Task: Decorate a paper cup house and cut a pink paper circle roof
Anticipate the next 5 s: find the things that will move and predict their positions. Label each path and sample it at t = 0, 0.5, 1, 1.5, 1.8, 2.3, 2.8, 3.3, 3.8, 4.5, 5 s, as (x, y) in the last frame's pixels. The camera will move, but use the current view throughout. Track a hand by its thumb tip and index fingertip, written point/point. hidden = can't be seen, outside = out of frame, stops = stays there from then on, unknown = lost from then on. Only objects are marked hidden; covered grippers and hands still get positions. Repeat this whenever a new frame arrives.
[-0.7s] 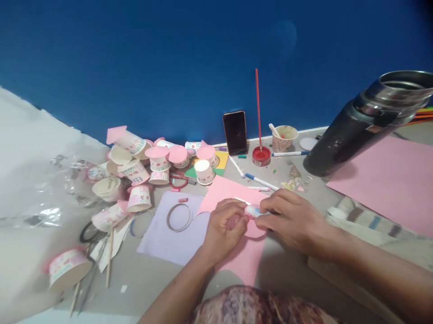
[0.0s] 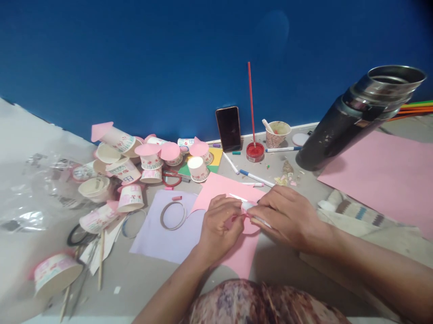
white and blue glue stick: (248, 206) (255, 195) (265, 186) (267, 189) (261, 203) (261, 202) (264, 199) (267, 198) (266, 195) (261, 201) (257, 201)
pink paper circle: (249, 224) (248, 221) (243, 219) (246, 222) (250, 227) (250, 227) (249, 221) (246, 213) (246, 211) (239, 204) (243, 209)
left hand: (241, 214)/(246, 221) (241, 212)/(242, 218) (240, 213)/(233, 220) (242, 215)/(234, 222) (242, 220)/(238, 227) (242, 219)/(238, 226) (245, 217)/(242, 220) (236, 202)/(242, 203) (248, 213)/(246, 201) (241, 208)/(239, 192) (249, 216)/(245, 193)
right hand: (254, 214)/(252, 215) (259, 204)/(257, 201) (262, 198)/(258, 186) (253, 207)/(252, 196) (246, 217)/(257, 216) (249, 213)/(258, 215) (252, 208)/(254, 213) (250, 201)/(253, 206) (249, 204)/(247, 204) (256, 203)/(252, 197) (254, 203)/(250, 197)

